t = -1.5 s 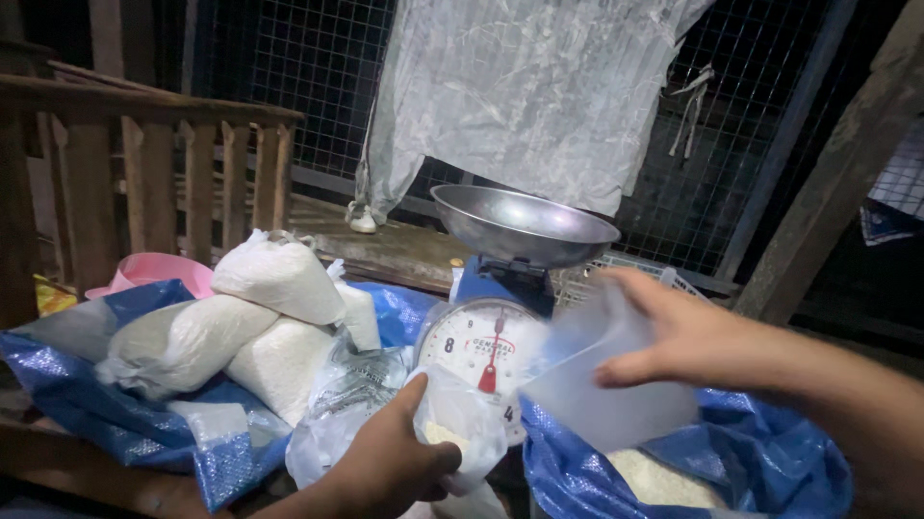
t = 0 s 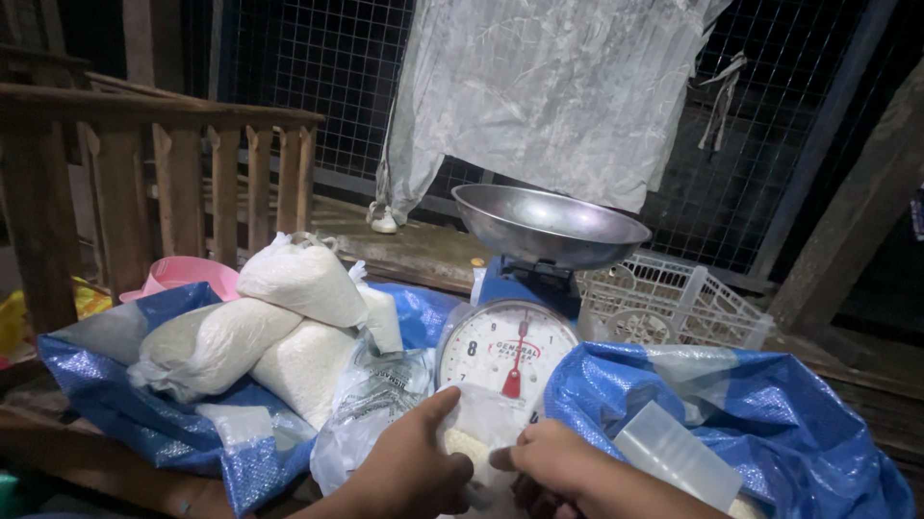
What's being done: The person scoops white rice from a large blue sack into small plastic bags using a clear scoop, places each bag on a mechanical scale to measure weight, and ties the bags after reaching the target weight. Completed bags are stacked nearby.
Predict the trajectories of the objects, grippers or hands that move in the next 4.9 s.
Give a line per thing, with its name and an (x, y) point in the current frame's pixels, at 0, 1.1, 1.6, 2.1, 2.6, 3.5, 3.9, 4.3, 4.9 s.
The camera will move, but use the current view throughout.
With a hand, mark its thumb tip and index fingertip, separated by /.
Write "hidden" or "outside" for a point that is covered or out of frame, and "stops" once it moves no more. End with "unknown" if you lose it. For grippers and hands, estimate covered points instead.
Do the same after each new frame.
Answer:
clear plastic scoop: (676, 461) (676, 461) (676, 461) (676, 461) (676, 461) (676, 461) (676, 461) (676, 461) (651, 470)
small open plastic bag of rice: (476, 454) (497, 447) (517, 400) (595, 189) (589, 128) (558, 202) (557, 209) (584, 188) (584, 188)
large blue rice sack: (722, 432) (722, 432) (722, 432) (722, 432) (722, 432) (722, 432) (722, 432) (722, 432) (727, 404)
left hand: (464, 465)/(452, 399) (450, 382)/(450, 420) (481, 293)/(482, 321) (570, 46)/(566, 89) (556, 39)/(565, 62) (532, 172)/(541, 152) (520, 182)/(535, 171) (527, 149)/(508, 122) (606, 465)/(601, 422)
right hand: (508, 457)/(506, 464) (537, 380)/(532, 366) (582, 300)/(580, 286) (711, 15)/(697, 11) (672, 6)/outside (587, 193)/(572, 163) (585, 215)/(573, 206) (695, 274)/(692, 295) (631, 425)/(658, 442)

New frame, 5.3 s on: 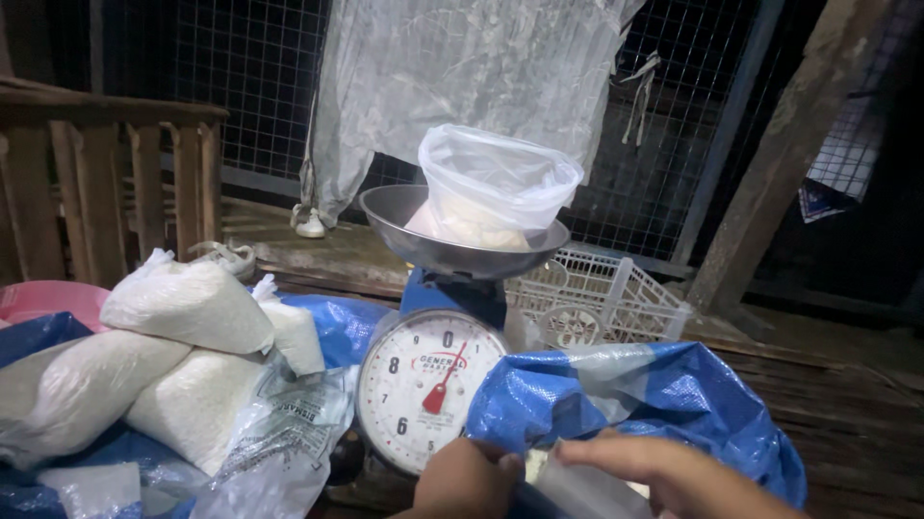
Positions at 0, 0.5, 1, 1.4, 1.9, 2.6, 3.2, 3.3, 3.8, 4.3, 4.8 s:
clear plastic scoop: (589, 487) (620, 470) (649, 464) (639, 452) (627, 468) (613, 470) (667, 334) (671, 263) (578, 109) (546, 112) (524, 104)
small open plastic bag of rice: (491, 190) (491, 190) (491, 190) (491, 190) (491, 190) (491, 190) (491, 190) (491, 190) (491, 206) (500, 212) (495, 213)
large blue rice sack: (638, 425) (648, 426) (688, 425) (695, 424) (677, 428) (669, 429) stops
left hand: (518, 462)/(507, 460) (552, 476)/(510, 430) (587, 475)/(555, 410) (598, 491)/(575, 415) (580, 505)/(556, 429) (570, 503)/(543, 439) (513, 372)/(502, 338) (488, 297)/(476, 266) (472, 177)/(475, 179) (472, 180)/(472, 168) (475, 172)/(462, 168)
right hand: (563, 450)/(570, 451) (611, 491)/(636, 428) (658, 498)/(664, 422) (655, 491)/(658, 418) (614, 488)/(618, 428) (644, 443)/(631, 451) (708, 283)/(677, 297) (720, 211)/(691, 233) (592, 62)/(609, 61) (542, 93)/(575, 60) (522, 107)/(546, 52)

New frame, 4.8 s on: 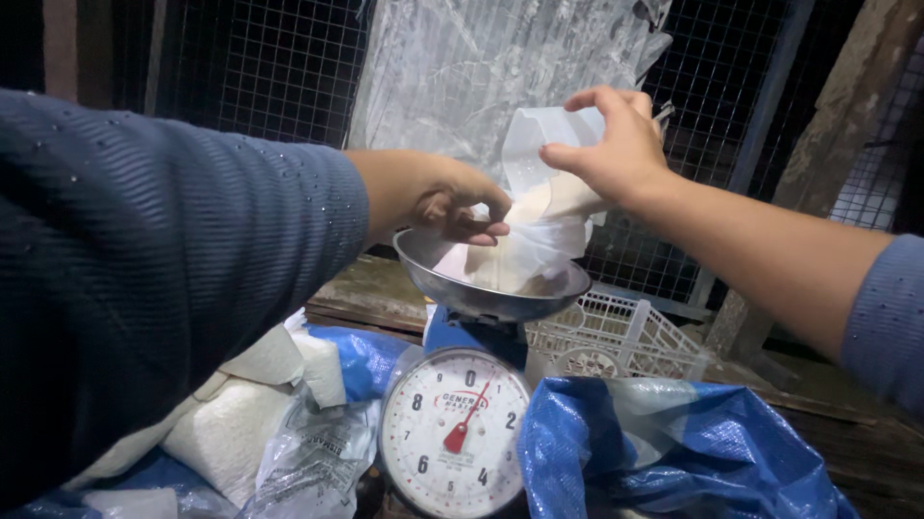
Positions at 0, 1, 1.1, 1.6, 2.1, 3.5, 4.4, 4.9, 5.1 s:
clear plastic scoop: (556, 166) (586, 176) (616, 188) (697, 478) outside outside (695, 448) (616, 152) (594, 156)
left hand: (503, 216)/(489, 210) (489, 230)/(484, 222) (491, 225)/(479, 225) (497, 226)/(495, 188) (512, 233)/(507, 201) (505, 226)/(508, 217) (491, 205)/(483, 213) (487, 216)/(490, 211) (491, 208)/(488, 199)
right hand: (549, 159)/(571, 111) (587, 153)/(618, 132) (621, 140)/(621, 148) (686, 416)/(683, 422) outside/(693, 495) outside (731, 387)/(723, 420) (637, 108)/(658, 118) (602, 115)/(621, 119)

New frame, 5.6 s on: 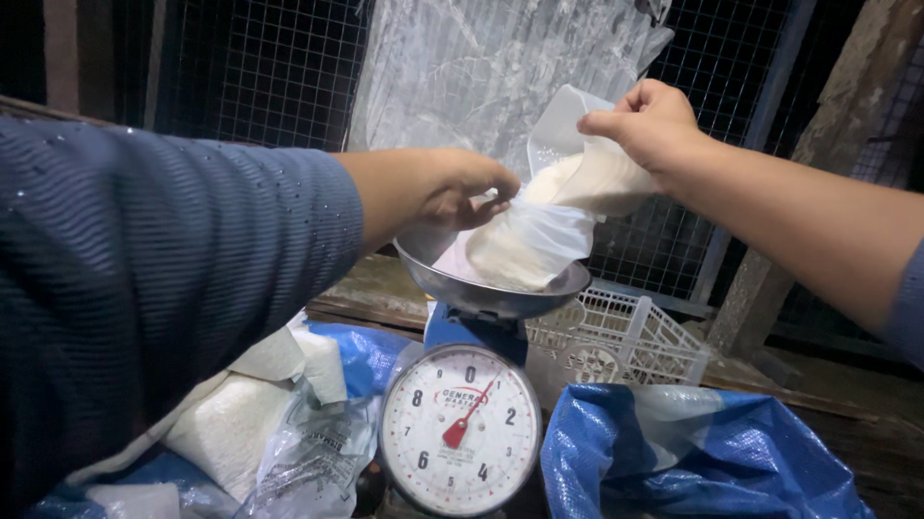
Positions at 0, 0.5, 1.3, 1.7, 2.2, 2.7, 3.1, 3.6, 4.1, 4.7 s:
clear plastic scoop: (589, 153) (572, 151) (540, 134) (685, 237) (647, 503) stops
small open plastic bag of rice: (523, 242) (524, 244) (523, 242) (527, 241) (528, 240) (519, 233) (513, 216) (506, 207) (507, 219) (510, 226)
left hand: (517, 194)/(509, 190) (515, 190)/(504, 193) (512, 189)/(498, 191) (506, 189)/(495, 191) (505, 192)/(497, 186) (503, 169)/(494, 166) (497, 122)/(497, 134) (501, 114)/(497, 118) (493, 137)/(491, 142) (504, 169)/(486, 176)
right hand: (584, 125)/(617, 119) (568, 137)/(600, 124) (541, 165)/(571, 127) (705, 184)/(688, 200) (645, 358)/(655, 353) (581, 218)/(580, 223) (579, 151)/(582, 155) (574, 139)/(578, 143) (574, 165)/(581, 162) (574, 194)/(571, 177)

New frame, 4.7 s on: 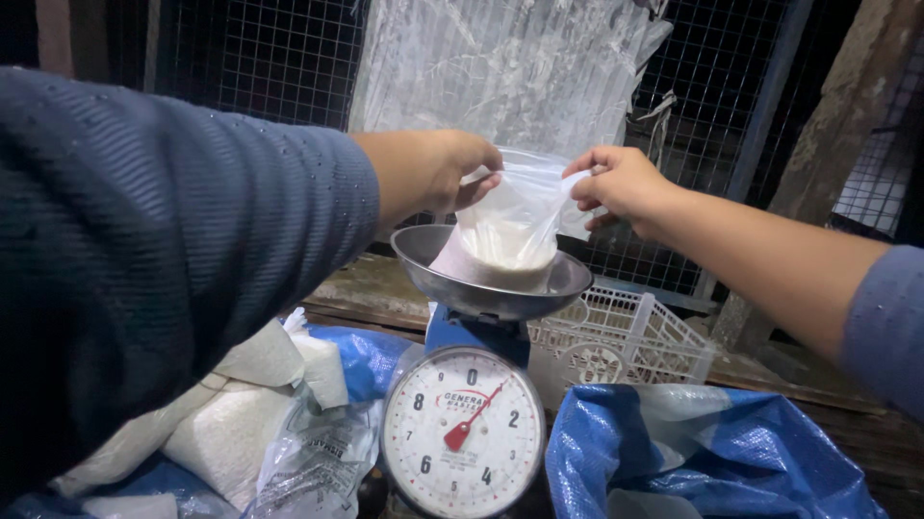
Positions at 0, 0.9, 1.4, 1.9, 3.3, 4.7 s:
clear plastic scoop: (650, 506) outside (671, 518) (698, 491) (673, 518) (634, 78)
large blue rice sack: (705, 456) (705, 456) (705, 456) (761, 473) (747, 477) (719, 461)
left hand: (500, 170)/(483, 177) (493, 155)/(439, 146) (578, 367)/(580, 342) (591, 416)/(605, 384) (617, 418)/(623, 369) (498, 152)/(478, 165)
right hand: (573, 194)/(569, 177) outside/(675, 500) outside/(698, 463) outside/(728, 434) (677, 497)/(687, 495) (666, 31)/(694, 66)

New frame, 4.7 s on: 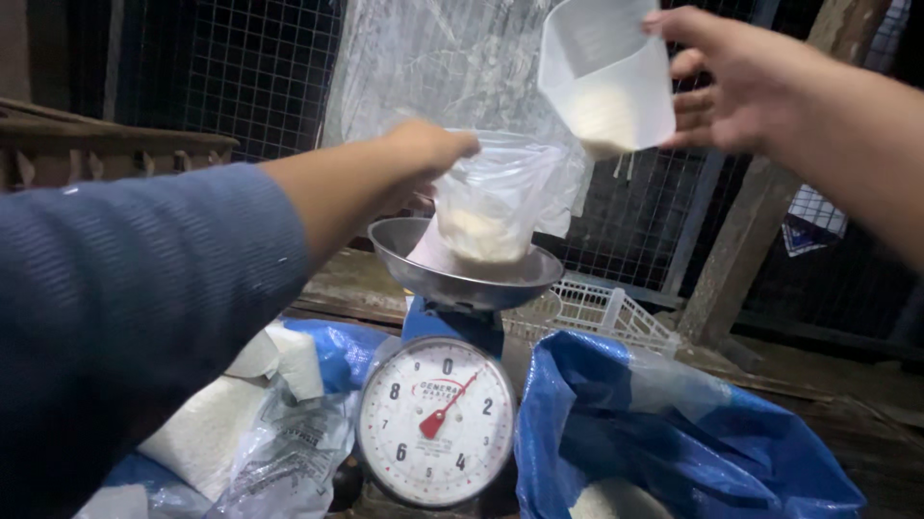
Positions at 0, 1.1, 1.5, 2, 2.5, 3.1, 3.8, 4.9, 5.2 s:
clear plastic scoop: (606, 75) (551, 95) (555, 94) (616, 116) (687, 418) (611, 477) stops
small open plastic bag of rice: (488, 205) (488, 219) (490, 219) (496, 219) (500, 208) (498, 209) (493, 208) (522, 124) (507, 244)
left hand: (479, 144)/(459, 157) (487, 171)/(486, 169) (487, 168)/(484, 168) (491, 166)/(477, 166) (487, 153)/(487, 137) (481, 163)/(457, 169) (479, 145)/(479, 155) (358, 17)/outside (451, 82)/(448, 90)
right hand: (637, 31)/(664, 66) (550, 97)/(592, 90) (555, 90)/(592, 85) (657, 65)/(649, 130) (733, 374)/(729, 406) (642, 385)/(647, 390) (564, 192)/(563, 194) (634, 6)/(631, 12) (647, 108)/(636, 121)

